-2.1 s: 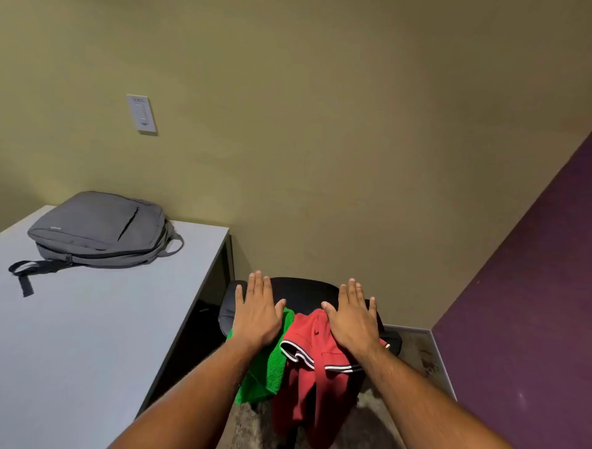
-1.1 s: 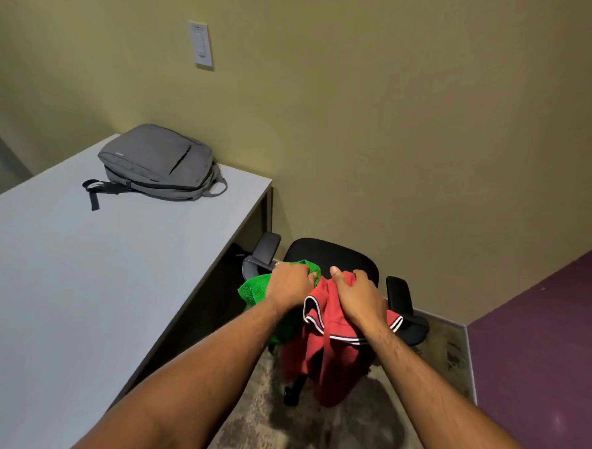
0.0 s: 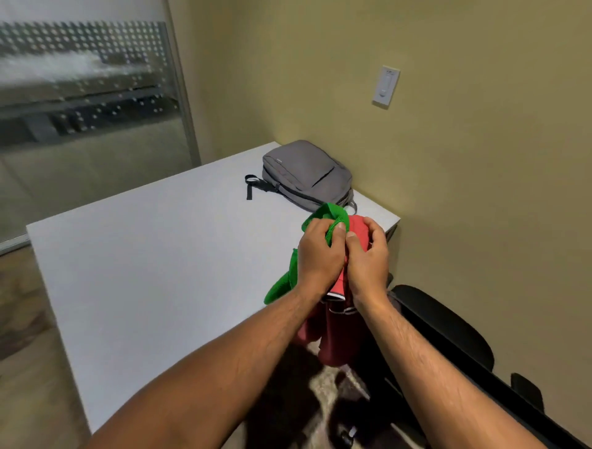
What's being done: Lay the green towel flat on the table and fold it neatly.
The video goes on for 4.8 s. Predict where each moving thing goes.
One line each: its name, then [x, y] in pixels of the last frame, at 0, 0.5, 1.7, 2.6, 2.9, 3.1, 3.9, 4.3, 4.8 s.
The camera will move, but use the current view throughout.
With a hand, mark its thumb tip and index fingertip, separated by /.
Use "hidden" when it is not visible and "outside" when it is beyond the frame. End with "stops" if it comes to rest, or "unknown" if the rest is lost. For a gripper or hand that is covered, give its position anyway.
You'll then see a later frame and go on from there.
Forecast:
green towel: [298, 255] [144, 220] [42, 293] [99, 334] [94, 334] [94, 334] [95, 328] [92, 316] [149, 260]
red polo shirt: [339, 296] [212, 262] [122, 304] [154, 301] [157, 310] stops
left hand: [336, 224]/[338, 229] [178, 177]/[182, 187] [64, 246]/[63, 246] [149, 326]/[128, 314] [132, 314]/[120, 303] [135, 310]/[130, 298] [127, 291]/[131, 289] [143, 276]/[147, 280] [153, 235]/[152, 239]
right hand: [347, 229]/[357, 216] [199, 181]/[207, 163] [94, 252]/[79, 235] [166, 317]/[153, 301] [165, 302]/[154, 281] [169, 301]/[161, 279] [149, 287]/[141, 265] [152, 268]/[139, 267] [181, 223]/[185, 226]

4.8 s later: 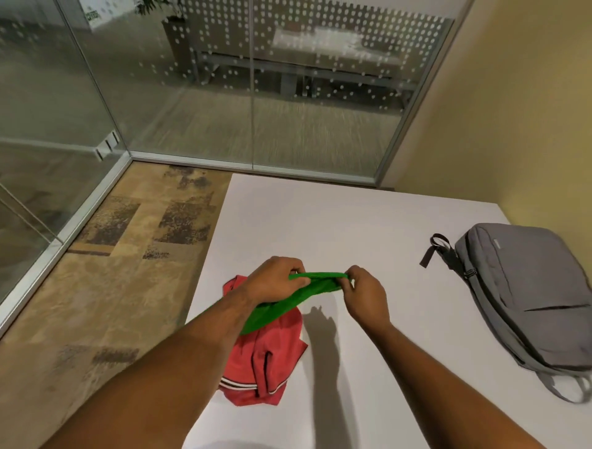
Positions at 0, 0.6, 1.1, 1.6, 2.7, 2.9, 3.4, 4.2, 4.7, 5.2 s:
green towel: [289, 298] [355, 269] [382, 258] [403, 207] [369, 322] [370, 328] stops
left hand: [309, 279]/[305, 280] [348, 235]/[334, 229] [337, 209]/[343, 208] [353, 160]/[360, 159] [313, 370]/[320, 375] [308, 388]/[317, 388] [331, 385]/[334, 387] [357, 357]/[349, 331] [348, 355]/[332, 329] [367, 319]/[357, 298]
right hand: [342, 278]/[344, 282] [445, 259]/[439, 257] [496, 238]/[478, 227] [514, 184]/[502, 177] [467, 395]/[454, 396] [466, 406]/[458, 408] [427, 380]/[427, 388] [374, 354]/[380, 334] [423, 355]/[431, 338] [373, 321]/[372, 303]

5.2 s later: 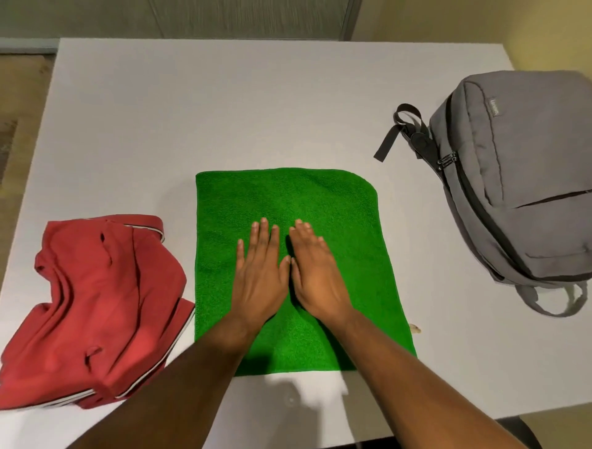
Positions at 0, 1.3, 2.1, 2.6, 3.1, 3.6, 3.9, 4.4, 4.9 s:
green towel: [294, 268] [294, 268] [291, 265] [290, 263] [290, 263] [290, 263] [290, 263] [290, 263] [289, 207]
left hand: [284, 256]/[271, 225] [269, 203]/[252, 175] [252, 200]/[226, 172] [251, 200]/[225, 173] [251, 200]/[226, 173] [251, 200]/[226, 172] [221, 185]/[213, 169] [211, 179]/[217, 175] [198, 129]/[199, 123]
right hand: [293, 258]/[294, 229] [296, 205]/[301, 179] [358, 195]/[356, 187] [383, 191]/[387, 171] [301, 199]/[312, 173] [337, 184]/[357, 167] [346, 178]/[353, 162] [358, 178]/[358, 172] [381, 133]/[384, 118]

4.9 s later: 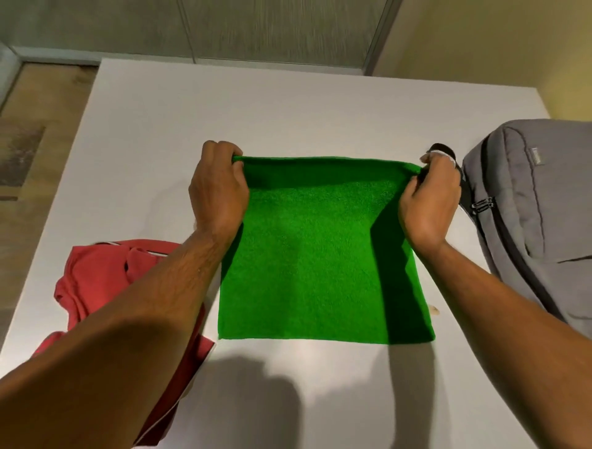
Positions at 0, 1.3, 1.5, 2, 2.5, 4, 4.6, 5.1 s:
green towel: [324, 250] [325, 294] [326, 296] [327, 305] [319, 303] [319, 303] [317, 296] [315, 292]
left hand: [235, 163]/[237, 156] [227, 327]/[236, 322] [228, 327]/[236, 320] [244, 326]/[244, 323] [305, 297]/[301, 264] [276, 273]/[253, 242] [268, 261]/[233, 237] [283, 283]/[258, 252]
right hand: [420, 178]/[425, 163] [417, 353]/[413, 340] [425, 354]/[422, 338] [429, 357]/[420, 349] [317, 295]/[324, 267] [368, 266]/[385, 241] [376, 253]/[395, 230] [403, 288]/[423, 292]

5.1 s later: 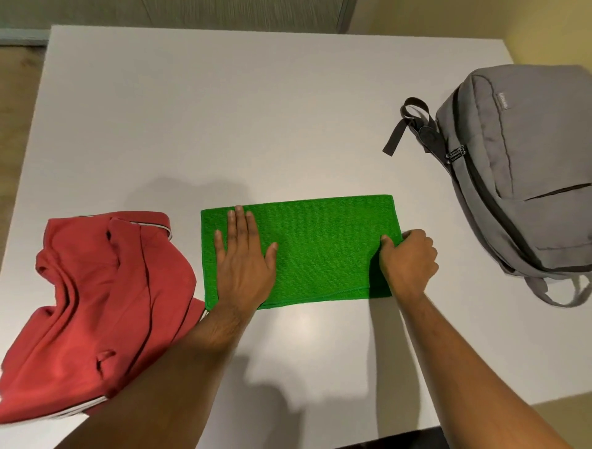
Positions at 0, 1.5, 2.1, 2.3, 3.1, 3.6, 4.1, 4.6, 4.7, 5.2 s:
green towel: [303, 250] [304, 241] [294, 251] stops
left hand: [271, 242]/[244, 215] [258, 200]/[258, 195] [245, 212]/[239, 208] [244, 217]/[233, 205] [284, 236]/[258, 209] [278, 231]/[250, 204] [283, 252]/[261, 220] [259, 234]/[254, 206] [253, 231]/[253, 202] [252, 218]/[242, 218]
right hand: [386, 238]/[405, 240] [310, 293]/[308, 286] [287, 309]/[280, 299] [290, 313]/[281, 296] [298, 224]/[303, 194] [298, 225]/[318, 198] [309, 245]/[334, 219] [316, 244]/[335, 217] [317, 236]/[332, 211] [325, 231]/[334, 229]

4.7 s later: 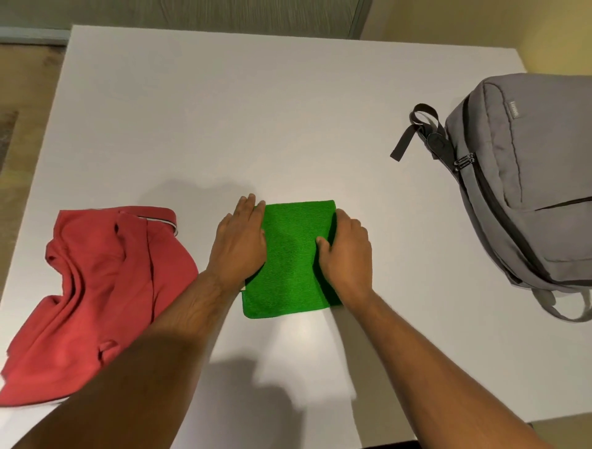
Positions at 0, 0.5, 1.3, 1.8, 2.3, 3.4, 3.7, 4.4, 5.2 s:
green towel: [293, 258] [296, 253] [302, 259] [302, 266] [304, 270] [298, 268] stops
left hand: [257, 230]/[258, 201] [256, 217]/[247, 217] [240, 269]/[255, 221] [264, 242]/[248, 230] [257, 264]/[261, 256] [304, 263]/[300, 233] [306, 261]/[296, 229] [288, 255]/[288, 226] [281, 295]/[272, 260]
right hand: [321, 238]/[337, 214] [329, 233]/[338, 231] [344, 245]/[348, 246] [336, 259]/[343, 260] [338, 281]/[353, 265] [318, 261]/[315, 234] [303, 249]/[307, 227] [310, 248]/[321, 225] [306, 294]/[319, 260]

